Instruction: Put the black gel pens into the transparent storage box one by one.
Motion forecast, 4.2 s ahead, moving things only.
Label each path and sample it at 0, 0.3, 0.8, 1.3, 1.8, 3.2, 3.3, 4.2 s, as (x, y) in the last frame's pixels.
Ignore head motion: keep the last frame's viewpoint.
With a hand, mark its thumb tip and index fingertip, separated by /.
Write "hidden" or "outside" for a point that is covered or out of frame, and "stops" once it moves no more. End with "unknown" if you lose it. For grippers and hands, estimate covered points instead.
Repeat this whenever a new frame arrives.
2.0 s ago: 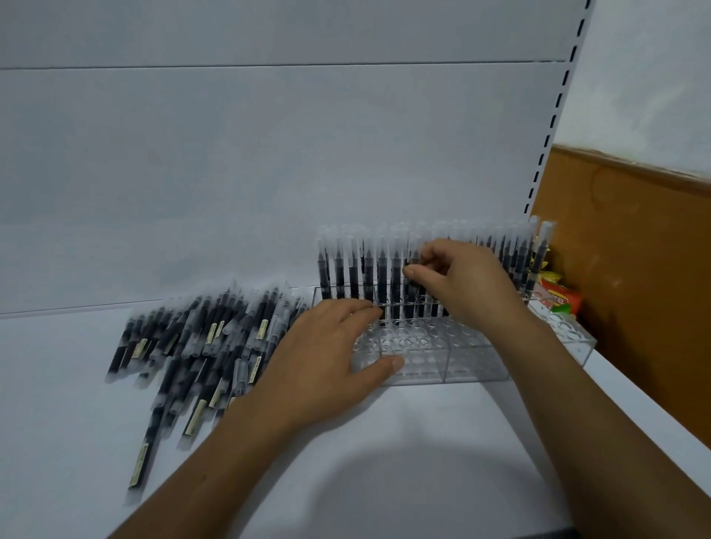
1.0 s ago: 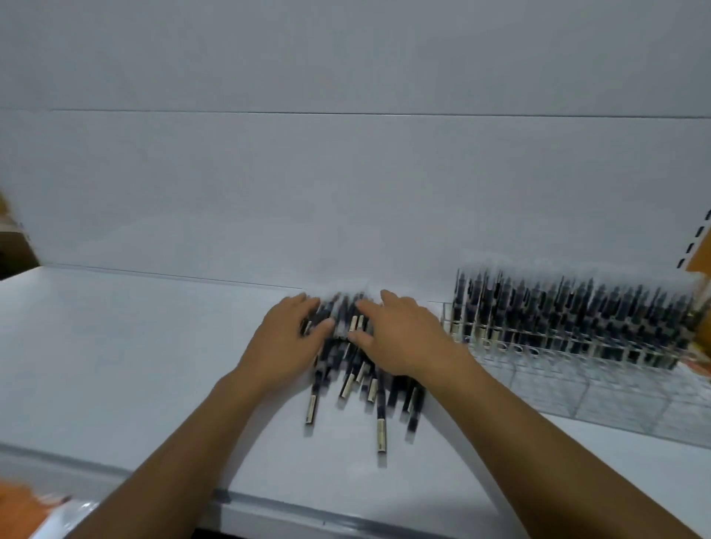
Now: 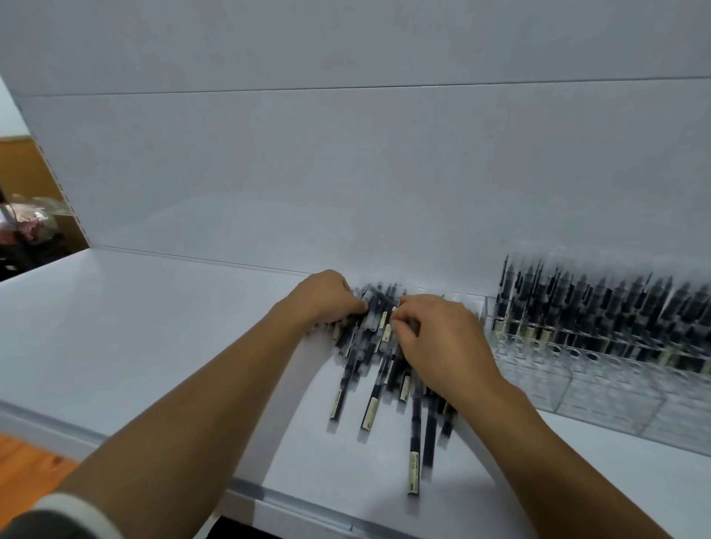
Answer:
black gel pen: (391, 322) (385, 312) (390, 284) (398, 272) (663, 267) (633, 322) (632, 317) hidden
black gel pen: hidden hidden hidden (370, 277) (527, 269) (614, 320) (611, 316) outside
black gel pen: hidden hidden (366, 293) (374, 260) (527, 235) (635, 271) (633, 268) (634, 274)
left hand: (365, 306)/(345, 309) (356, 308)/(346, 307) (364, 304)/(352, 302) (377, 267)/(387, 264) (522, 263)/(531, 252) (625, 302)/(630, 291) stops
right hand: (395, 314)/(387, 322) (397, 320)/(396, 326) (403, 305)/(391, 298) (399, 299)/(392, 281) (644, 284)/(644, 285) (616, 327)/(628, 333) (622, 321)/(631, 328) outside

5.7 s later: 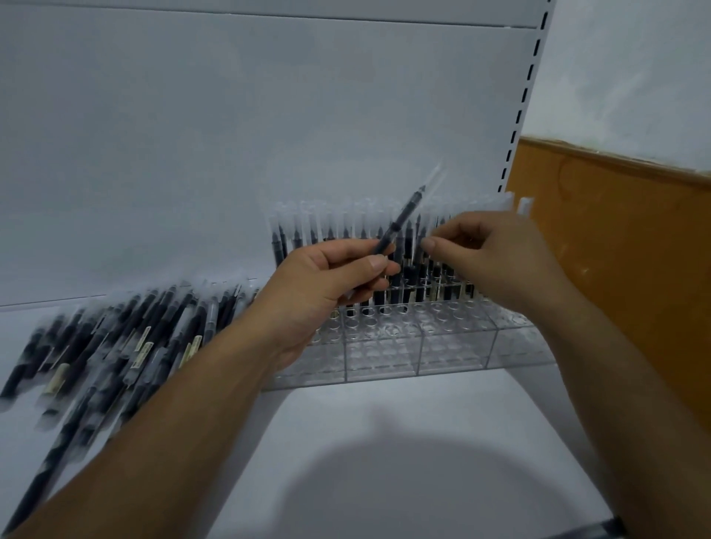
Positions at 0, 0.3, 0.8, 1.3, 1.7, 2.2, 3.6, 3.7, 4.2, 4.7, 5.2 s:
black gel pen: (397, 226) (410, 235) (465, 215) (433, 257) (431, 258) hidden hidden hidden hidden hidden hidden
black gel pen: hidden hidden hidden hidden hidden hidden (161, 409) (161, 408) (158, 390) (244, 298) (489, 197)
black gel pen: hidden hidden hidden hidden hidden hidden (70, 438) (75, 436) (74, 387) (167, 278) (393, 217)
black gel pen: hidden hidden hidden hidden hidden hidden hidden hidden (47, 399) (137, 302) (366, 228)
left hand: (378, 263)/(389, 249) (389, 272)/(399, 256) (399, 299)/(392, 269) (399, 317)/(391, 284) (402, 314)/(391, 290) (200, 306)/(217, 289) (99, 439)/(78, 378) (104, 433)/(88, 375) (62, 406)/(77, 383) (153, 303)/(167, 275) (380, 239)/(386, 216)
right hand: (421, 236)/(423, 240) (415, 223)/(420, 240) (469, 195)/(469, 201) (420, 252)/(436, 259) (420, 252)/(438, 255) (314, 290)/(325, 286) (132, 413)/(154, 396) (130, 411)/(154, 391) (126, 389)/(157, 346) (230, 292)/(241, 288) (483, 192)/(483, 187)

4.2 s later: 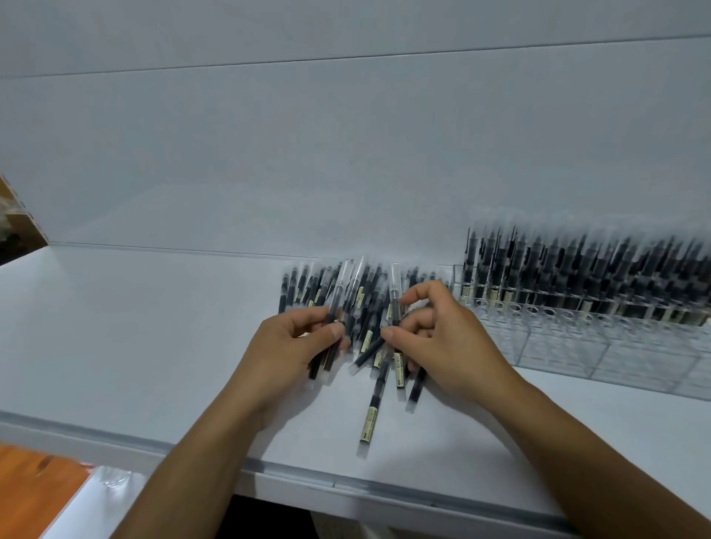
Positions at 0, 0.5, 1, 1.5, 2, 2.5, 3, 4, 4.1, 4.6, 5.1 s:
black gel pen: (397, 331) (478, 282) outside (680, 238) (639, 281) hidden hidden hidden hidden hidden hidden
black gel pen: (343, 317) (420, 258) (612, 237) (645, 238) (659, 248) (694, 242) (683, 266) hidden hidden hidden hidden
black gel pen: (330, 320) (400, 271) (583, 243) (616, 244) (623, 253) (615, 256) (611, 259) outside outside outside (684, 275)
left hand: (339, 326)/(342, 314) (413, 274)/(415, 256) (599, 254)/(602, 234) (633, 256)/(638, 235) (638, 266)/(647, 247) (632, 265)/(636, 251) (621, 272)/(628, 254) (692, 297)/(676, 279) (692, 324)/(650, 286) (678, 349)/(629, 294) (677, 349)/(627, 297)
right hand: (379, 325)/(398, 302) (469, 276)/(478, 274) outside (663, 240)/(680, 241) (633, 277)/(643, 279) outside/(709, 230) (683, 248)/(693, 250) outside outside outside (683, 247)/(693, 250)

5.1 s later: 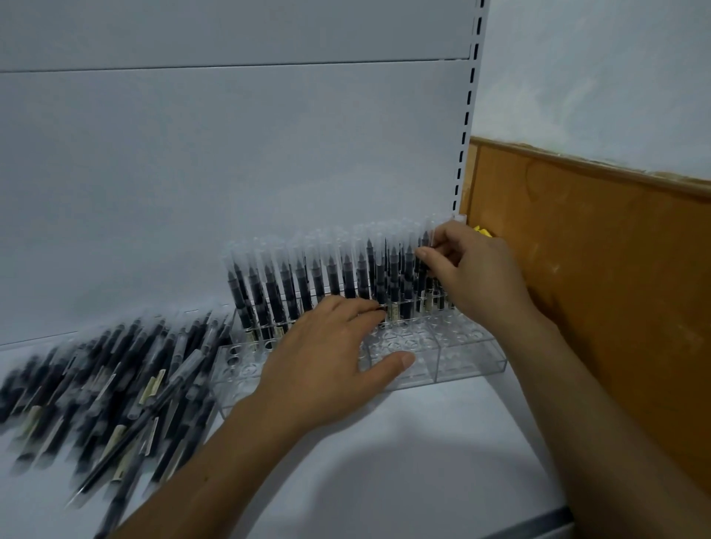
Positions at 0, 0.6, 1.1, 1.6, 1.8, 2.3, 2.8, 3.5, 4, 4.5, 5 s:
black gel pen: hidden hidden hidden (177, 469) (179, 469) (174, 496) (165, 497) (140, 457) (124, 472) (214, 410) (413, 254)
black gel pen: hidden hidden hidden (122, 434) (128, 421) (159, 406) (132, 474) (116, 464) (96, 454) (180, 349) (359, 258)
black gel pen: hidden hidden hidden outside outside outside outside (73, 496) (43, 481) (137, 364) (343, 254)
left hand: (412, 350)/(389, 301) (412, 352)/(389, 305) (301, 319)/(301, 292) (53, 426)/(62, 393) (101, 459)/(87, 448) (130, 431)/(120, 440) (126, 506)/(72, 538) (96, 485)/outside (72, 457)/(64, 508) (165, 363)/(178, 387) (357, 263)/(366, 277)
right hand: (417, 246)/(426, 247) (414, 264)/(428, 263) (378, 271)/(401, 276) (117, 438)/(158, 421) (126, 461)/(165, 446) (137, 491)/(157, 475) outside/(196, 510) (111, 475)/(171, 501) (123, 450)/(127, 496) (191, 379)/(211, 378) (404, 244)/(411, 244)

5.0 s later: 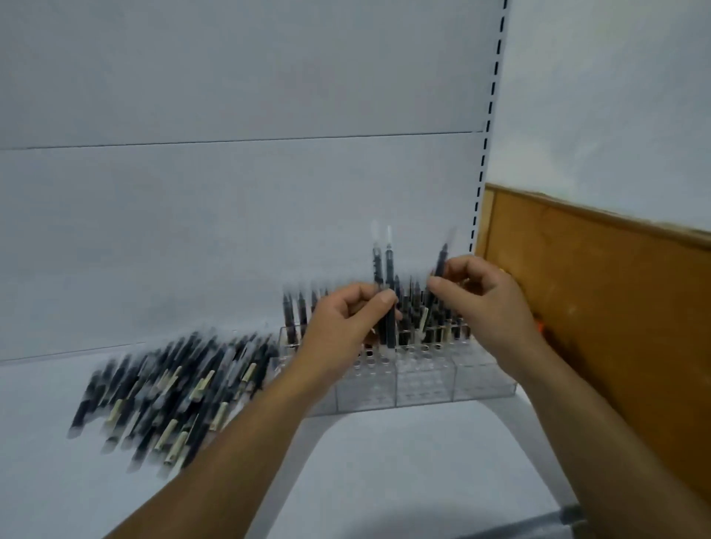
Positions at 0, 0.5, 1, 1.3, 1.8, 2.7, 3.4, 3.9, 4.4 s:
black gel pen: (434, 287) (471, 273) (455, 307) hidden hidden hidden hidden hidden hidden
black gel pen: (390, 289) (432, 285) (442, 294) (447, 295) (507, 267) hidden hidden hidden hidden
black gel pen: (379, 284) (423, 279) (433, 287) (437, 290) (439, 289) (450, 302) (495, 276) (476, 301) (475, 299)
left hand: (390, 292)/(396, 304) (433, 287)/(439, 296) (441, 298)/(445, 306) (443, 301)/(448, 307) (443, 301)/(448, 305) (453, 312)/(458, 315) (476, 346)/(470, 325) (476, 348)/(470, 330) (456, 331)/(454, 315)
right hand: (427, 278)/(432, 279) (460, 274)/(467, 271) (447, 308)/(453, 304) (458, 281)/(450, 290) (511, 256)/(509, 257) (455, 288)/(450, 296) (489, 271)/(489, 272) (466, 298)/(477, 308) (472, 301)/(482, 300)

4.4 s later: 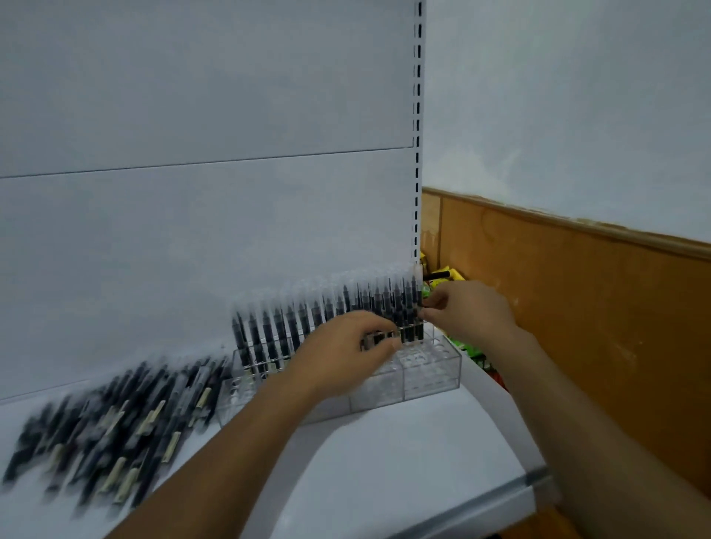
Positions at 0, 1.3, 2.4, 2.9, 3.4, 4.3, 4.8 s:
black gel pen: hidden (111, 440) (106, 437) (80, 432) (201, 327) (226, 355) (217, 370)
black gel pen: hidden hidden (49, 431) (21, 394) (136, 335) (179, 332) (214, 332)
black gel pen: hidden hidden (37, 435) (13, 396) (134, 354) (170, 354) (193, 359)
left hand: (399, 334)/(399, 319) (36, 431)/(21, 418) (63, 424)/(26, 448) (26, 390)/(34, 399) (143, 336)/(157, 331) (182, 339)/(192, 331) (214, 355)/(219, 348)
right hand: (416, 304)/(426, 302) (117, 441)/(75, 451) (98, 446)/(95, 428) (79, 440)/(75, 443) (204, 317)/(206, 312) (226, 356)/(229, 353) (224, 326)/(223, 327)

